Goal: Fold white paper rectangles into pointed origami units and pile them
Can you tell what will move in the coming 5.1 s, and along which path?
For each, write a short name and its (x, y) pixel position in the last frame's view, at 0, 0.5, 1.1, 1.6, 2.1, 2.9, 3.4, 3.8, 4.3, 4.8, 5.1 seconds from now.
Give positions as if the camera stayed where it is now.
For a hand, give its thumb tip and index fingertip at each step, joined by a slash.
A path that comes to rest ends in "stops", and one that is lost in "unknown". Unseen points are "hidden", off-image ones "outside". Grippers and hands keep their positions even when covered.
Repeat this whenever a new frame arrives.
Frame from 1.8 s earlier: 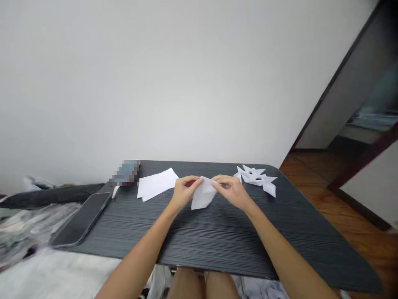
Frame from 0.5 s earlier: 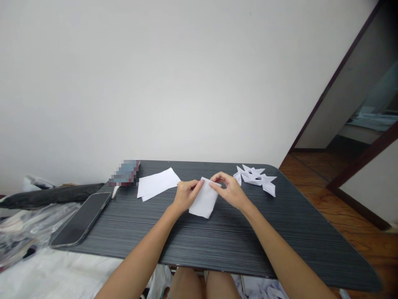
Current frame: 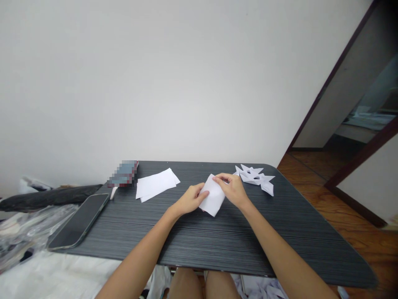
folded white paper: (212, 195) (209, 199) (205, 191) (202, 186) (198, 183) (204, 182) (209, 184) (206, 180) (203, 188) (206, 196) (207, 198)
left hand: (211, 193)/(213, 194) (214, 195)/(218, 203) (208, 186)/(213, 191) (203, 182)/(205, 190) (198, 179)/(202, 184) (199, 180)/(199, 186) (200, 181)/(205, 180) (201, 181)/(204, 180) (204, 184)/(207, 184) (203, 186)/(209, 186) (203, 190)/(208, 188)
right hand: (214, 178)/(212, 182) (210, 181)/(208, 183) (212, 177)/(208, 181) (208, 183)/(206, 188) (203, 192)/(204, 200) (213, 182)/(209, 185) (217, 181)/(214, 177) (219, 179)/(215, 166) (214, 187)/(207, 191) (212, 186)/(211, 194) (212, 188)/(209, 194)

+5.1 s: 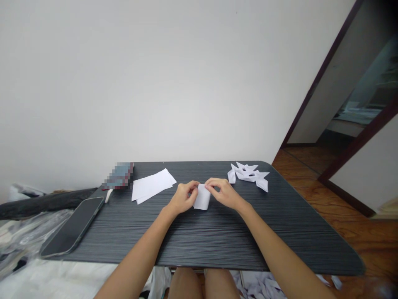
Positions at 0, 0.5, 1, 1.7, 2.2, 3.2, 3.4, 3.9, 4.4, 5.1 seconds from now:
folded white paper: (202, 197) (202, 198) (202, 198) (205, 196) (202, 192) (202, 193) (212, 190) (214, 197) (206, 186) (210, 183)
left hand: (198, 189)/(203, 188) (201, 188)/(203, 191) (198, 186)/(199, 191) (197, 186)/(199, 192) (193, 183)/(195, 188) (194, 181)/(199, 180) (204, 191)/(208, 184) (206, 200)/(210, 194) (201, 186)/(202, 187) (200, 187)/(204, 182)
right hand: (207, 187)/(204, 193) (206, 188)/(204, 194) (205, 188)/(204, 193) (206, 182)/(204, 184) (203, 188)/(201, 190) (205, 186)/(204, 191) (212, 182)/(212, 187) (212, 187)/(211, 192) (207, 187)/(206, 184) (211, 179)/(212, 183)

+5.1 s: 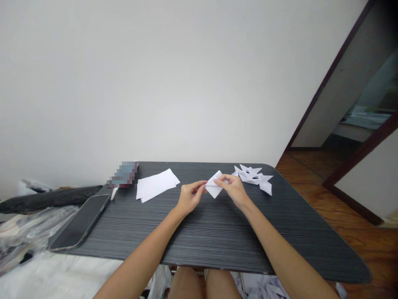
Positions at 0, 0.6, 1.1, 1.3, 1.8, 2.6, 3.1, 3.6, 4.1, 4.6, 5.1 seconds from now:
folded white paper: (215, 184) (214, 187) (212, 184) (213, 185) (213, 188) (213, 195) (214, 195) (214, 197) (212, 196) (211, 197) (210, 190)
left hand: (205, 187)/(208, 183) (209, 188)/(208, 185) (206, 185)/(202, 180) (206, 186)/(204, 182) (208, 198)/(211, 188) (204, 184)/(205, 196) (204, 186)/(209, 191) (206, 193)/(209, 194) (208, 193)/(205, 201) (205, 188)/(208, 193) (203, 183)/(205, 183)
right hand: (215, 180)/(216, 184) (212, 182)/(216, 186) (213, 184)/(219, 168) (211, 186)/(218, 169) (215, 190)/(211, 174) (213, 190)/(205, 187) (215, 193)/(209, 193) (214, 194)/(211, 198) (211, 194)/(206, 189) (210, 189)/(210, 196) (208, 186)/(208, 184)

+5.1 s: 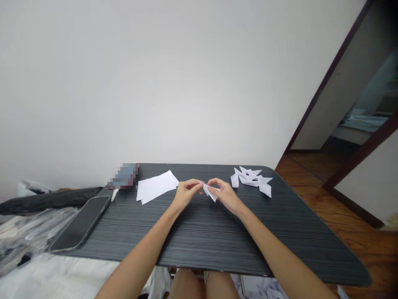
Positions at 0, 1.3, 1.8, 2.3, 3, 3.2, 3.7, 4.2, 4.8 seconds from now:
folded white paper: (210, 192) (212, 206) (207, 195) stops
left hand: (203, 185)/(205, 185) (213, 213)/(211, 202) (210, 202)/(207, 199) (205, 198)/(210, 198) (198, 193)/(200, 190) (197, 194)/(203, 190) (199, 196)/(196, 201) (200, 195)/(199, 190) (202, 198)/(203, 202)
right hand: (209, 188)/(208, 186) (210, 196)/(209, 197) (210, 201)/(205, 201) (212, 197)/(206, 197) (215, 193)/(217, 193) (219, 193)/(211, 189) (225, 201)/(220, 204) (210, 196)/(211, 191) (213, 198)/(213, 201)

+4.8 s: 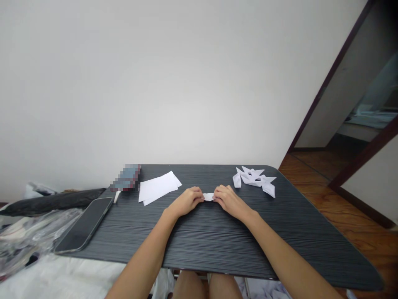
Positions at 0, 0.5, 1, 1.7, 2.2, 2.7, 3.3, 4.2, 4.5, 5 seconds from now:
left hand: (204, 199)/(205, 202) (200, 195)/(200, 195) (204, 202)/(207, 205) (200, 195)/(199, 187) (199, 185)/(203, 192) (198, 188)/(200, 188) (201, 191)/(199, 190) (197, 192)/(198, 196) (202, 200)/(199, 199) (198, 207)/(199, 197)
right hand: (215, 198)/(215, 202) (214, 193)/(213, 193) (217, 198)/(212, 201) (209, 198)/(210, 193) (210, 193)/(209, 193) (219, 192)/(211, 183) (219, 194)/(218, 194) (218, 192)/(217, 194) (218, 196)/(216, 201) (225, 203)/(218, 197)

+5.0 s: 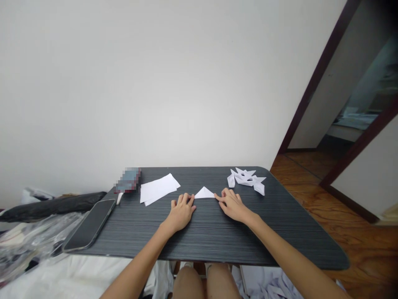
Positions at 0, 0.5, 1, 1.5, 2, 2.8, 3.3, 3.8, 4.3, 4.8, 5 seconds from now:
folded white paper: (205, 194) (208, 194) (205, 183) (206, 186) (206, 185) (206, 183) (186, 201) (197, 195) (202, 191) (199, 186) (202, 185)
left hand: (196, 206)/(196, 197) (209, 198)/(208, 194) (204, 187)/(204, 192) (203, 183)/(204, 181) (200, 185)/(202, 184) (203, 185)/(201, 178) (182, 191)/(186, 190) (200, 189)/(199, 186) (206, 196)/(199, 177) (198, 184)/(197, 175) (201, 189)/(203, 182)
right hand: (220, 202)/(213, 196) (219, 200)/(212, 194) (204, 185)/(203, 192) (209, 184)/(205, 179) (211, 185)/(206, 181) (213, 180)/(208, 181) (189, 195)/(190, 200) unknown

